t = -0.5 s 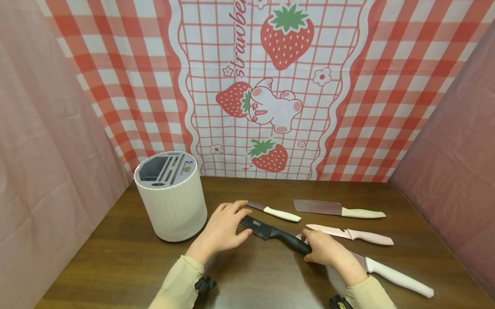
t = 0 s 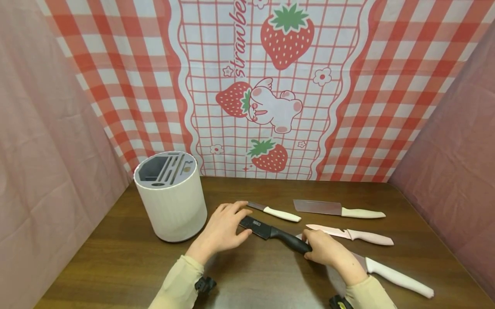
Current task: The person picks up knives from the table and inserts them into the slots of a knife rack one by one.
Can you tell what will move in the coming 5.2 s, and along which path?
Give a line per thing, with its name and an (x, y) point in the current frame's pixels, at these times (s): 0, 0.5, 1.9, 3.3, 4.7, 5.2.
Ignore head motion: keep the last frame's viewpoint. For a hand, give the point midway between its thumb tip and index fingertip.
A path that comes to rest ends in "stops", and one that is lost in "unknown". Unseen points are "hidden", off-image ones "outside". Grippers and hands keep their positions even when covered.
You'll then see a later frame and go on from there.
black knife: (268, 230) (268, 229) (265, 209) (261, 197) (264, 194) (267, 196)
left hand: (256, 220) (257, 221) (257, 208) unknown
right hand: (309, 248) (309, 243) (306, 212) (298, 189) (290, 173) (289, 167)

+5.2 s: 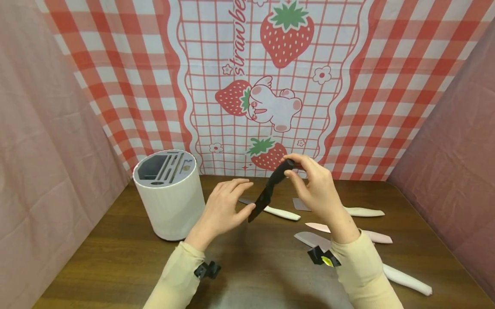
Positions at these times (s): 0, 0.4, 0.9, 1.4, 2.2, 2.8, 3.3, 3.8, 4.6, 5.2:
black knife: (267, 195) (269, 197) (270, 203) (272, 206) (269, 205) (267, 206) (267, 207) (268, 208) (267, 207) (263, 205)
left hand: (258, 193) (261, 190) (265, 187) (268, 185) (274, 180) stops
right hand: (289, 165) (288, 162) (284, 160) (281, 161) (277, 162) (276, 163) (276, 164) (277, 166) (283, 166) (288, 172)

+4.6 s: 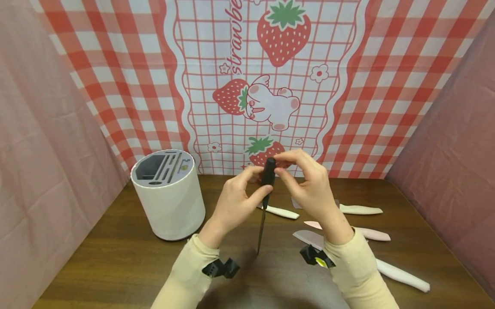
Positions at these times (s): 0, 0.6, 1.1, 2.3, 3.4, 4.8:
black knife: (265, 206) (261, 204) (255, 203) (240, 192) (219, 174) (188, 154)
left hand: (274, 179) (269, 176) (261, 175) (241, 165) (213, 152) (172, 133)
right hand: (280, 165) (285, 171) (296, 179) (304, 201) (315, 215) (337, 230)

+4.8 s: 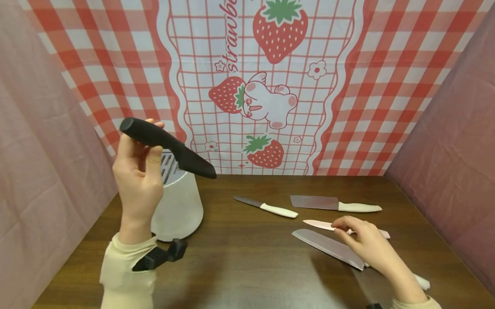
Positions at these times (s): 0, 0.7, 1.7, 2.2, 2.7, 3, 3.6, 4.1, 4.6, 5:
black knife: (182, 154) (163, 148) (134, 140) (124, 139) (118, 139) (117, 141) (125, 143) (131, 145) (136, 146) (141, 145)
left hand: (165, 133) (141, 125) (102, 122) (92, 120) (87, 120) (87, 119) (100, 121) (110, 122) (121, 125) (129, 124)
right hand: (336, 229) (345, 237) (360, 246) (366, 255) (369, 257) (372, 258) (375, 260) (379, 262) (384, 264) (388, 268)

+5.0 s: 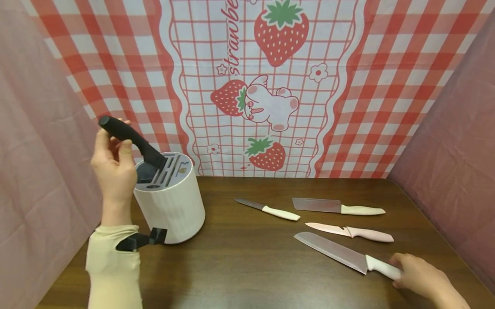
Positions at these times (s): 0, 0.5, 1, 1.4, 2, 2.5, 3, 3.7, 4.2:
black knife: (144, 148) (147, 147) (150, 147) (152, 146) (155, 146) (156, 146) stops
large white-handled santoku knife: (360, 262) (360, 261) (361, 260) (362, 257) (363, 253) (361, 250) (360, 246) (357, 239) (356, 236)
left hand: (132, 127) (138, 129) (145, 129) (148, 131) (152, 133) (156, 136) (158, 136) (160, 138) (160, 140)
right hand: (392, 272) (395, 276) (396, 271) (398, 269) (402, 261) (403, 255) (404, 250) (402, 242) (402, 236)

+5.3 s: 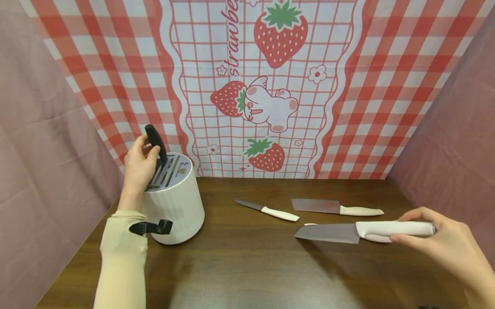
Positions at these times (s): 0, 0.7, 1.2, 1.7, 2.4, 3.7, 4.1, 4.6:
large white-handled santoku knife: (353, 233) (351, 228) (348, 225) (346, 221) (339, 218) (327, 216) (319, 216) (306, 215)
left hand: (161, 140) (159, 140) (155, 140) (154, 139) (155, 141) (178, 150) (192, 154) (206, 162)
right hand: (401, 228) (398, 219) (391, 214) (388, 206) (376, 198) (346, 186) (334, 182) (320, 176)

